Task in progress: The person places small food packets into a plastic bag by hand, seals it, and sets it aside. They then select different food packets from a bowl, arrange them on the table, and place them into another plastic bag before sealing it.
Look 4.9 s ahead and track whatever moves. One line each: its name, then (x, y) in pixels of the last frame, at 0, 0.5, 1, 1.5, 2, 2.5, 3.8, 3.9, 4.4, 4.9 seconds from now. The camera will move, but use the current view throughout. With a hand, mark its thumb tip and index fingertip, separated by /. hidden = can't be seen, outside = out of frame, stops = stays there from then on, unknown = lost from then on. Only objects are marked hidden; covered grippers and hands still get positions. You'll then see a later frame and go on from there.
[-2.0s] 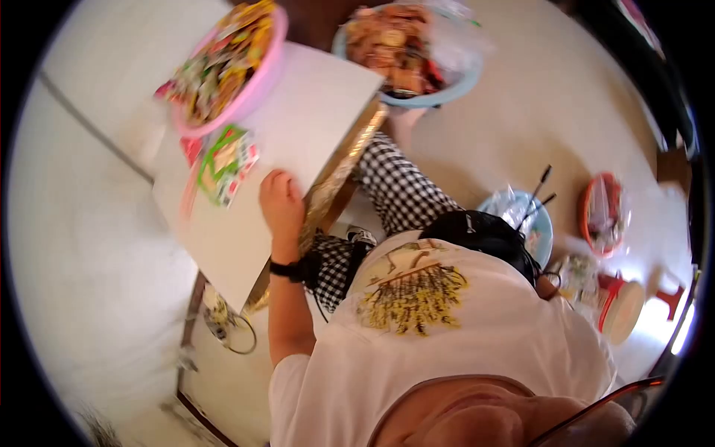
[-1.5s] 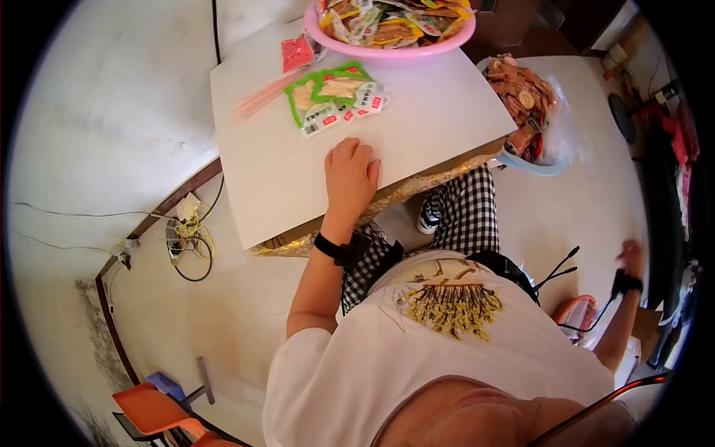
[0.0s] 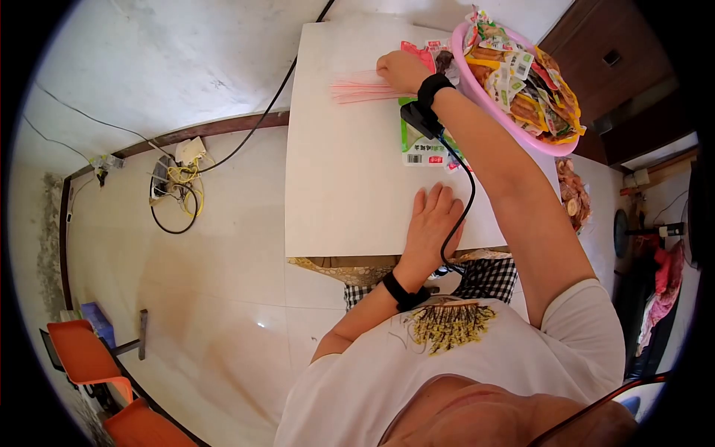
clear zip plastic bag: hidden (393, 34) (491, 198) (507, 221) (517, 207) (510, 214) (481, 237) (482, 236) (477, 239) (373, 258)
green and white snack packet: (458, 136) (458, 136) (458, 136) (458, 136) (458, 136) (461, 137) (436, 287) (437, 282) (440, 283) (346, 275)
left hand: (460, 220)/(456, 205) (461, 222)/(458, 208) (485, 257)/(496, 255) (488, 255)/(490, 253) (494, 208)/(490, 203) (463, 142)/(460, 152) (431, 274)/(439, 272) (432, 269)/(440, 266) (426, 278)/(433, 273) (326, 294)/(305, 269)
right hand: (378, 70)/(380, 69) (400, 51)/(409, 51) (500, 233)/(503, 230) (524, 236)/(524, 230) (520, 247)/(521, 242) (524, 257)/(525, 250) (498, 267)/(499, 263) (496, 270)/(498, 266) (492, 277)/(491, 270) (407, 285)/(397, 288)

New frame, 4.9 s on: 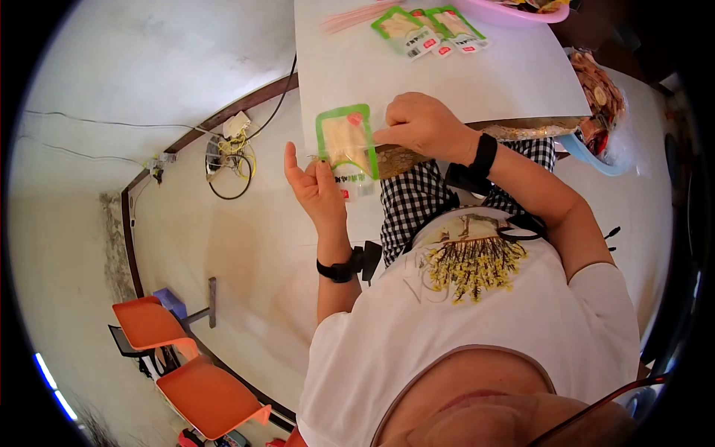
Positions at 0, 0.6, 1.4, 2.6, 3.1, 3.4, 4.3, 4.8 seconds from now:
clear zip plastic bag: (352, 112) (360, 102) (360, 95) (360, 86) (364, 79) (363, 76) (365, 68) (373, 57)
green and white snack packet: (349, 150) (362, 115) (354, 100) (345, 84) (346, 78) (343, 70) (344, 61) (345, 56)
left hand: (326, 163)/(306, 144) (348, 123)/(328, 106) (366, 141)/(361, 119) (352, 113)/(356, 97) (345, 93)/(349, 86) (343, 92)/(348, 85) (346, 87)/(344, 80) (342, 86)/(342, 80)
right hand: (395, 137)/(383, 138) (404, 128)/(400, 127) (401, 122)/(395, 118) (405, 113)/(395, 111) (407, 115)/(395, 111) (404, 114)/(391, 108) (405, 115)/(392, 113) (408, 109)/(395, 104)

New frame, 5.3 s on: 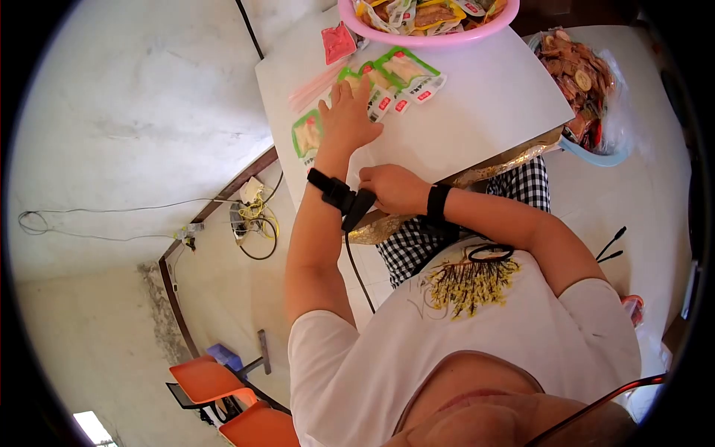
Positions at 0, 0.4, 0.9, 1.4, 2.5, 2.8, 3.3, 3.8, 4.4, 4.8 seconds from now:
clear zip plastic bag: (333, 145) (327, 145) (328, 152) (327, 150) (318, 169) (318, 168) (323, 171) (326, 159) (344, 150) (352, 146)
green and white snack packet: (360, 89) (356, 94) (365, 107) (373, 109) (343, 221) (348, 216) (355, 198) (350, 147) (350, 124) (352, 126)
left hand: (374, 124)/(362, 80) (375, 114)/(367, 98) (371, 134)/(362, 132) (368, 121)/(349, 115) (325, 234)/(333, 234) (331, 228)/(337, 227) (340, 214)/(345, 203) (342, 174)/(338, 156) (351, 158)/(346, 138) (344, 162)/(352, 163)
right hand: (373, 198)/(369, 196) (374, 198)/(370, 195) (372, 204)/(368, 200) (374, 201)/(368, 197) (358, 195)/(353, 193) (359, 194)/(353, 192) (357, 203)/(350, 200) (363, 200)/(358, 198) (373, 198)/(369, 195) (379, 205)/(383, 201)

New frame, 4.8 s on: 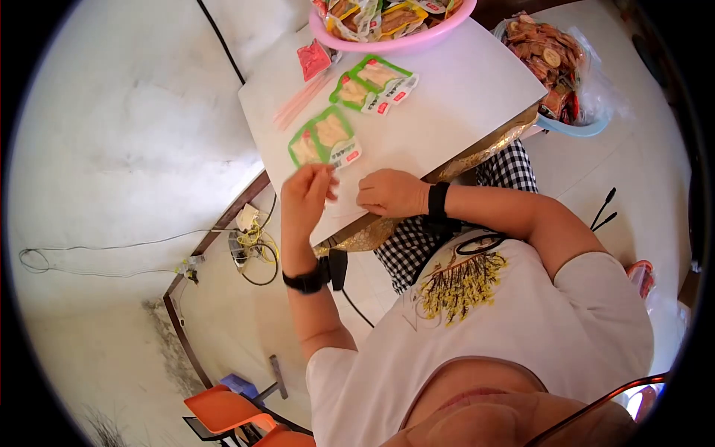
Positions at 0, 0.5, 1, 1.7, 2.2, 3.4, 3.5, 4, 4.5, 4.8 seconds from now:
clear zip plastic bag: (335, 154) (325, 157) (330, 163) (317, 173) (310, 184) (316, 175) (317, 174) (328, 163) (329, 153) (328, 146)
green and white snack packet: (359, 96) (360, 87) (352, 93) (300, 254) (337, 212) (311, 159) stops
green and white snack packet: (384, 78) (384, 78) (384, 78) (384, 78) (384, 78) (384, 78) (384, 78) (384, 78) (364, 94) (365, 95)
left hand: (329, 169)/(336, 169) (389, 86)/(355, 89) (381, 86)/(366, 93) (292, 267)/(288, 255) (322, 226)/(319, 213) (329, 194)/(322, 179) (322, 191)/(315, 178) (319, 203)/(317, 201) (354, 103)/(330, 97) (358, 102)/(334, 95)
right hand: (368, 207)/(371, 203) (366, 209)/(363, 201) (371, 206)/(369, 202) (351, 198)/(353, 196) (341, 208)/(334, 208) (345, 213)/(343, 212) (347, 211)/(346, 210) (361, 204)/(359, 201) (365, 216)/(363, 213) (362, 216)/(361, 214)

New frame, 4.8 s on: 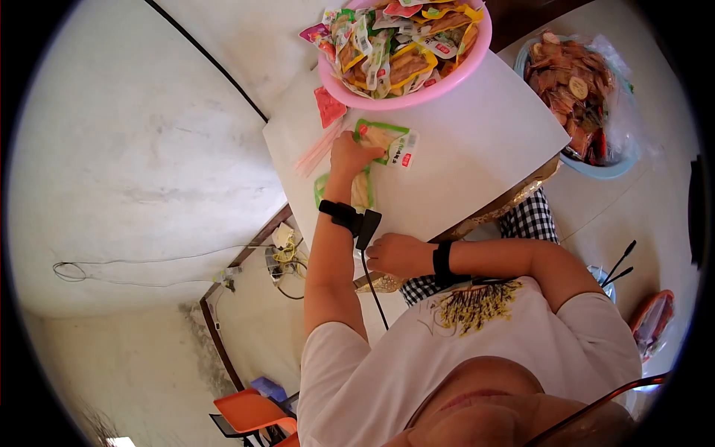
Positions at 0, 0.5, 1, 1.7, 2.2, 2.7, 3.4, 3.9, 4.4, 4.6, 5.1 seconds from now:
clear zip plastic bag: (351, 201) (353, 223) (349, 242) (349, 240) (341, 242) (340, 238) (348, 243) (345, 241) (352, 249) (354, 245) (340, 245)
green and white snack packet: (323, 190) (323, 190) (323, 190) (323, 190) (323, 190) (323, 190) (323, 190) (323, 190) (323, 190) (323, 190) (343, 205)
green and white snack packet: (385, 143) (347, 168) (410, 309) (390, 276) (366, 243) (359, 222) (360, 212) (351, 210) (354, 227) (354, 227) (355, 220)
left hand: (379, 150)/(356, 141) (320, 189)/(315, 182) (391, 312)/(385, 294) (382, 288)/(385, 278) (364, 263)/(357, 240) (367, 248)/(361, 227) (372, 253)/(369, 247) (361, 232)/(360, 228) (358, 296)/(358, 294) (351, 283)/(350, 278) (324, 272)/(317, 272)
right hand: (383, 267)/(382, 266) (382, 262)/(383, 258) (390, 250)/(388, 248) (392, 252)/(388, 250) (382, 272)/(377, 272) (382, 272)/(379, 272) (392, 270)/(389, 269) (387, 267)/(384, 266) (404, 277)/(395, 276) (406, 265)/(395, 265) (386, 236)/(381, 235)

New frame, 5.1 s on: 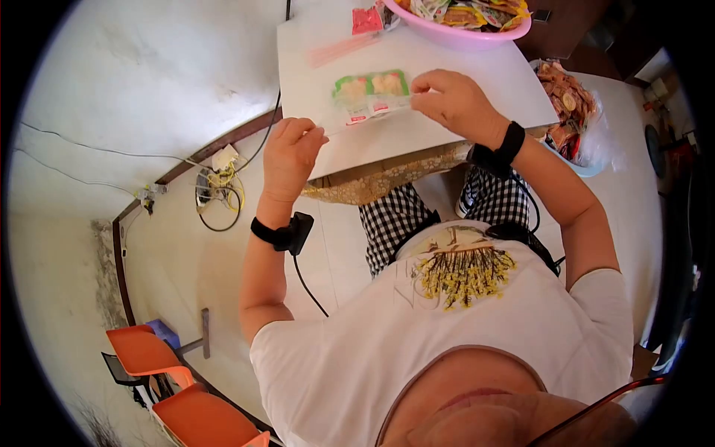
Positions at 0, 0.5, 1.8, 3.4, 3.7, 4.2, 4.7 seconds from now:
clear zip plastic bag: (369, 103) (378, 76) (387, 84) (400, 85) (416, 100) (579, 127) (559, 261)
green and white snack packet: (353, 96) (371, 112) (381, 118) (385, 119) (402, 116) (567, 129) hidden
green and white snack packet: (388, 91) (409, 100) (420, 111) (424, 111) (434, 112) (568, 150) (551, 267)
left hand: (322, 139)/(319, 132) (303, 76)/(300, 74) (320, 51)/(309, 40) (316, 62)/(323, 64) (340, 54)/(345, 57) (420, 60)/(420, 48) unknown
right hand: (423, 108)/(422, 103) (426, 35)/(433, 33) (416, 35)/(409, 41) (446, 33)/(443, 20) (405, 68)/(404, 50) (589, 99)/(592, 104) unknown

